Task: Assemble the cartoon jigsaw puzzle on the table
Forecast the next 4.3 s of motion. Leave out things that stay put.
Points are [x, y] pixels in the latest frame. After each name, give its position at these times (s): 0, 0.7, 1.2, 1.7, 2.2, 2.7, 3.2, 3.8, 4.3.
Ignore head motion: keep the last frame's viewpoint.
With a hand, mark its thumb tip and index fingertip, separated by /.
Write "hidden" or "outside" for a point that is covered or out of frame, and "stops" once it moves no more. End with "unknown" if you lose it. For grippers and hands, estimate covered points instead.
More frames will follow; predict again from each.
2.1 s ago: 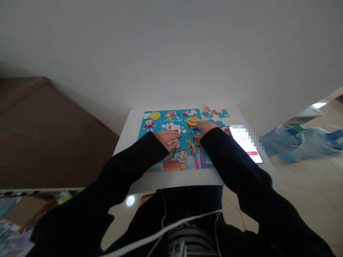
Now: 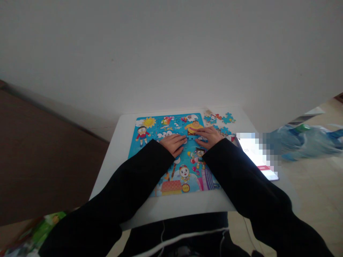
right hand: [195, 139]/[194, 133] [200, 138]/[199, 132] [198, 140]/[197, 134] [198, 140]/[197, 135] [198, 139]/[196, 133] [198, 142]/[199, 136] [194, 141]/[195, 137] [196, 140]/[196, 134] [203, 136]/[198, 134]

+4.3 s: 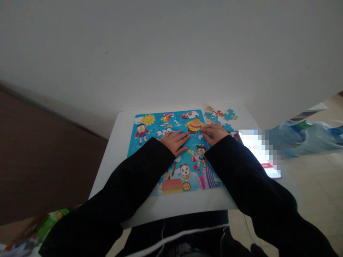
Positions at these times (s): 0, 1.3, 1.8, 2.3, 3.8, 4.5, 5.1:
left hand: [187, 148]/[189, 136] [186, 149]/[190, 139] [184, 146]/[188, 139] [170, 127]/[170, 124] unknown
right hand: [204, 133]/[199, 132] [238, 110]/[237, 107] [228, 120]/[228, 108] [229, 119]/[236, 101] [191, 118]/[188, 116] [190, 119]/[185, 118] [189, 119]/[183, 117]

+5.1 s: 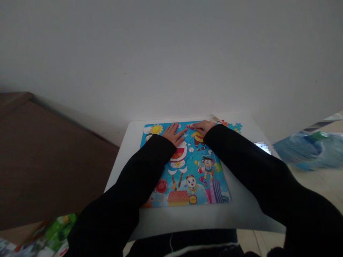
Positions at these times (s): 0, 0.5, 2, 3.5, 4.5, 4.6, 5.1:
blue, red and white jigsaw piece: [191, 127] [193, 127] [194, 127] [194, 126] [197, 127] stops
left hand: [183, 137]/[186, 128] [184, 138]/[182, 126] [186, 137]/[186, 126] [186, 137]/[186, 126] [195, 133]/[197, 126] [194, 132]/[196, 127] [194, 130]/[197, 124]
right hand: [196, 128]/[190, 127] [198, 127]/[196, 125] [198, 128]/[197, 126] [195, 126]/[196, 126] [197, 124]/[197, 125] [202, 120]/[200, 121] [230, 119]/[230, 117]

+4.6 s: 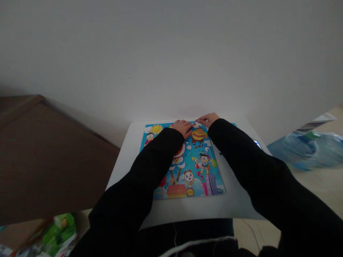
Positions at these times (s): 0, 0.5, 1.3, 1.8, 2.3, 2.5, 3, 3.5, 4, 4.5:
yellow and orange jigsaw piece: [211, 119] [211, 119] [209, 124] [206, 138] [206, 136] [205, 136] [196, 130] [193, 130] [193, 130] [194, 138]
left hand: [192, 131]/[193, 127] [192, 130]/[194, 125] [200, 130]/[195, 124] [198, 132]/[195, 124] [189, 131]/[193, 126] [188, 130]/[193, 127] [187, 129]/[193, 127] [185, 130]/[192, 123] [187, 131]/[191, 125] [190, 135]/[192, 127]
right hand: [199, 121]/[197, 121] [225, 119]/[224, 118] [209, 128]/[207, 129] [208, 147]/[205, 143] [206, 139]/[201, 134] [206, 139]/[201, 133] [194, 134]/[191, 129] [193, 131]/[190, 129] [194, 131]/[191, 127] [195, 138]/[192, 136]

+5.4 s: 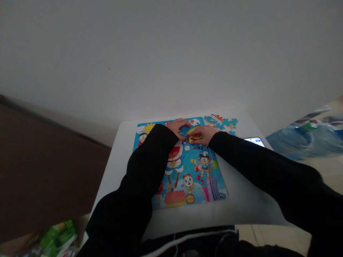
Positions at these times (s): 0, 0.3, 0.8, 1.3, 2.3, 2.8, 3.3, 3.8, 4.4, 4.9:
yellow and orange jigsaw piece: [192, 138] [193, 138] [207, 138] [204, 140] [202, 143] [202, 139] [200, 139] [199, 140] [198, 140] [197, 142]
left hand: [185, 139]/[190, 127] [185, 139]/[191, 126] [195, 132]/[192, 124] [201, 141]/[196, 125] [192, 143]/[194, 125] [190, 144]/[195, 126] [195, 136]/[193, 125] [199, 141]/[195, 124] stops
right hand: [192, 142]/[188, 136] [192, 143]/[188, 136] [209, 138]/[206, 132] [206, 142]/[203, 137] [208, 149]/[201, 140] [208, 139]/[198, 134] [205, 141]/[203, 137] [204, 142]/[199, 139] [205, 142]/[201, 136] [206, 144]/[200, 137]

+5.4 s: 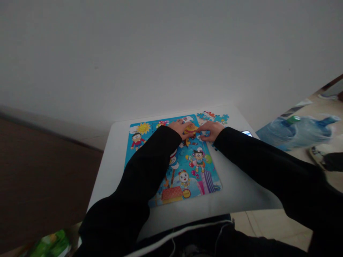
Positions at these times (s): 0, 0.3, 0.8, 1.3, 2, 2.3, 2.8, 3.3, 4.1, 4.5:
left hand: [193, 135]/[191, 124] [192, 136]/[195, 127] [195, 135]/[193, 125] [184, 143]/[187, 125] [186, 143]/[187, 124] [186, 143]/[187, 124] [184, 141]/[186, 124] [187, 142]/[188, 122] [184, 140]/[187, 122] [184, 143]/[187, 122]
right hand: [201, 136]/[195, 132] [200, 138]/[195, 134] [198, 137]/[194, 134] [195, 147]/[191, 144] [191, 148]/[188, 143] [192, 144]/[190, 141] [190, 141]/[189, 136] [193, 141]/[190, 131] [192, 140]/[191, 134] [189, 135]/[192, 129]

